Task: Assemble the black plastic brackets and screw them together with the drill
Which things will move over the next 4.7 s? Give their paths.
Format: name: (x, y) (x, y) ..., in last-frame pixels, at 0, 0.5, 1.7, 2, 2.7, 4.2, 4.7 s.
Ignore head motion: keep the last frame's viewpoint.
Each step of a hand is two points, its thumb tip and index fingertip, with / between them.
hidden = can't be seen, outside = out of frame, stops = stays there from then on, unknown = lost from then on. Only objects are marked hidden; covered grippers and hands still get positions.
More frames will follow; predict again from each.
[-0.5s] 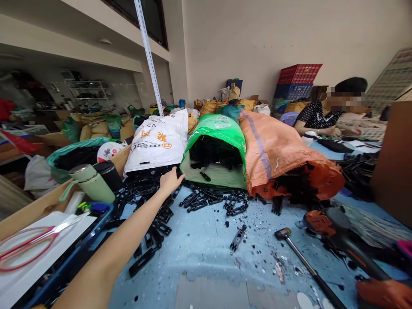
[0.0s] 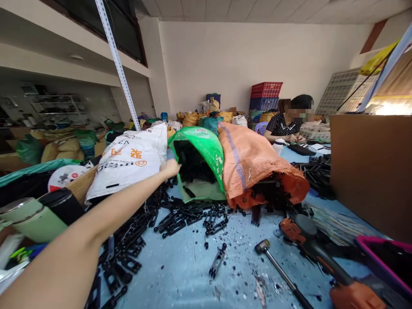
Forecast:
flat black plastic bracket bar: hidden hidden (214, 292) outside outside outside outside
black ball-end plastic link: hidden hidden hidden (148, 269) outside outside outside
left hand: (183, 167)/(179, 170) (176, 197)/(177, 202) (128, 272)/(140, 259) (149, 275)/(151, 258) outside/(194, 304) outside outside

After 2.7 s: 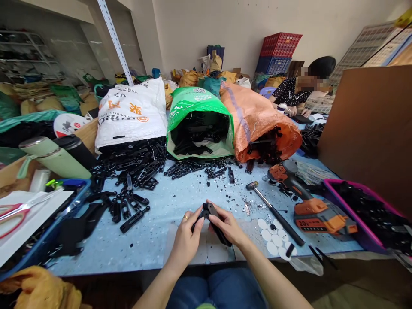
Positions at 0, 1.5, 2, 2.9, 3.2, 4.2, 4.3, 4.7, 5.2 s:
flat black plastic bracket bar: (218, 225) (205, 223) (205, 223) (205, 224) (208, 224) (199, 225) (196, 223) (191, 224) (188, 228)
black ball-end plastic link: (198, 218) (198, 246) (198, 246) (199, 247) (201, 246) (194, 249) (191, 247) (189, 247) hidden
black forked plastic arm: hidden hidden hidden hidden (273, 199) (254, 214) (254, 202) (225, 233) (221, 232)
left hand: (201, 218)/(203, 205) (199, 223)/(204, 216) (201, 227)/(205, 216) (203, 227)/(206, 217) (209, 221)/(212, 212) (202, 227)/(207, 219) (200, 226)/(204, 218) (209, 226)/(209, 220) (212, 243)/(206, 223)
right hand: (211, 215)/(206, 200) (274, 188)/(279, 186) (264, 190)/(268, 187) (272, 196)/(271, 196) (281, 202)/(279, 196) (249, 208)/(258, 192) (251, 208)/(258, 190) (225, 238)/(224, 232) (219, 236)/(222, 231)

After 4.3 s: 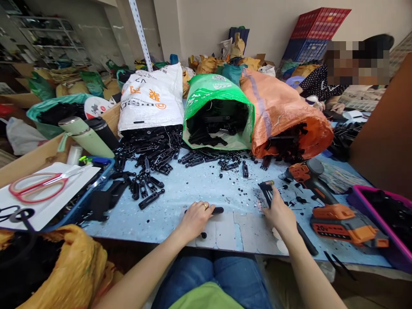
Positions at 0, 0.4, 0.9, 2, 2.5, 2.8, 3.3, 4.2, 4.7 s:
flat black plastic bracket bar: (207, 211) (203, 212) (200, 215) (219, 209) (219, 209) (220, 208) (221, 209) stops
black ball-end plastic link: (202, 233) (201, 232) hidden (210, 222) (210, 222) (210, 222) (212, 224) (211, 221) (211, 221)
black forked plastic arm: (268, 199) (235, 225) (233, 224) (249, 216) (249, 216) (249, 216) (247, 216) (263, 215) (260, 220)
left hand: (211, 214)/(215, 208) (220, 216)/(220, 211) (222, 232)/(218, 213) (204, 190)/(204, 192) (203, 201)/(203, 204) (206, 202)/(204, 204) (210, 204)/(207, 194) (269, 220)/(272, 217) (289, 273)/(296, 266)
right hand: (264, 205)/(274, 188) (235, 229)/(234, 224) (230, 227)/(233, 223) (245, 158)/(243, 156) (248, 180)/(245, 175) (243, 203)/(243, 203) (241, 207)/(241, 212) (277, 214)/(271, 211) (334, 248)/(334, 227)

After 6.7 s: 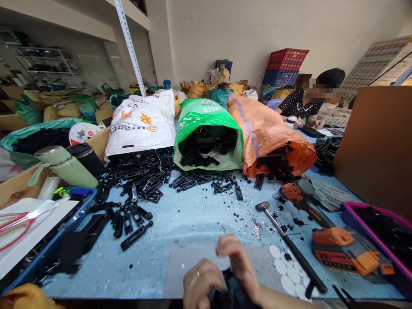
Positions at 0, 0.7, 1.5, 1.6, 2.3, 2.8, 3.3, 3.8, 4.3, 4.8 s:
flat black plastic bracket bar: (229, 290) (193, 199) (190, 202) stops
flat black plastic bracket bar: hidden hidden (220, 196) (216, 215) (213, 230) (208, 227) (207, 236) (202, 249) stops
black ball-end plastic link: hidden hidden hidden hidden (191, 217) (196, 227) (200, 233) (192, 262) stops
left hand: (205, 307)/(228, 292) (196, 195)/(191, 184) (153, 185)/(153, 184) (152, 186)/(153, 185) (187, 217)/(193, 208) (196, 230)/(197, 211) (198, 225)/(201, 213) (187, 244)/(180, 233) unknown
right hand: (242, 277)/(218, 258) (212, 148)/(217, 144) (218, 209)/(215, 199) (213, 224)/(210, 209) (205, 227)/(202, 213) (209, 233)/(205, 211) (204, 234)/(204, 213) (244, 174)/(245, 170) unknown

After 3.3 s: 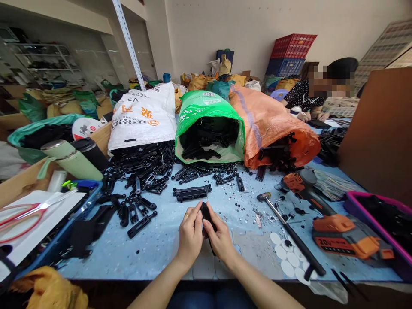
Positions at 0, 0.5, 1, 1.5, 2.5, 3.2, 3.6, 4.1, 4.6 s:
flat black plastic bracket bar: (209, 225) (204, 237) (204, 237) (204, 237) (203, 234) (200, 236) (214, 233) stops
black ball-end plastic link: (202, 221) (195, 249) (195, 249) (196, 250) hidden hidden (208, 246) stops
black forked plastic arm: hidden hidden hidden hidden (241, 257) (231, 242) (242, 242) stops
left hand: (200, 214)/(203, 202) (190, 232)/(183, 222) unknown
right hand: (206, 222)/(206, 203) (245, 166)/(246, 162) unknown

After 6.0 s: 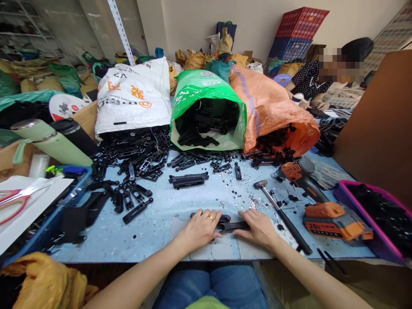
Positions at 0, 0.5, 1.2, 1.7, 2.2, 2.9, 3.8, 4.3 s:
flat black plastic bracket bar: (211, 218) (218, 263) (195, 181) (189, 182) stops
flat black plastic bracket bar: hidden hidden hidden (203, 179) (211, 224) (209, 204) (214, 220) (207, 219)
black ball-end plastic link: hidden hidden hidden hidden (170, 185) (192, 209) (198, 240) (199, 245)
black forked plastic arm: hidden hidden hidden hidden hidden hidden (260, 162) (241, 183)
left hand: (222, 233)/(222, 212) (201, 276)/(224, 254) (189, 174)/(186, 161) (160, 168)/(161, 166) (174, 188)/(177, 181) (194, 210)/(197, 196) (203, 217)/(216, 211) (212, 224)/(216, 214)
right hand: (235, 231)/(239, 217) (236, 240)/(214, 232) (203, 143)/(202, 141) (200, 181)/(199, 165) (217, 236)/(212, 217) (204, 209)/(199, 191) (259, 155)/(266, 152) (242, 194)/(240, 187)

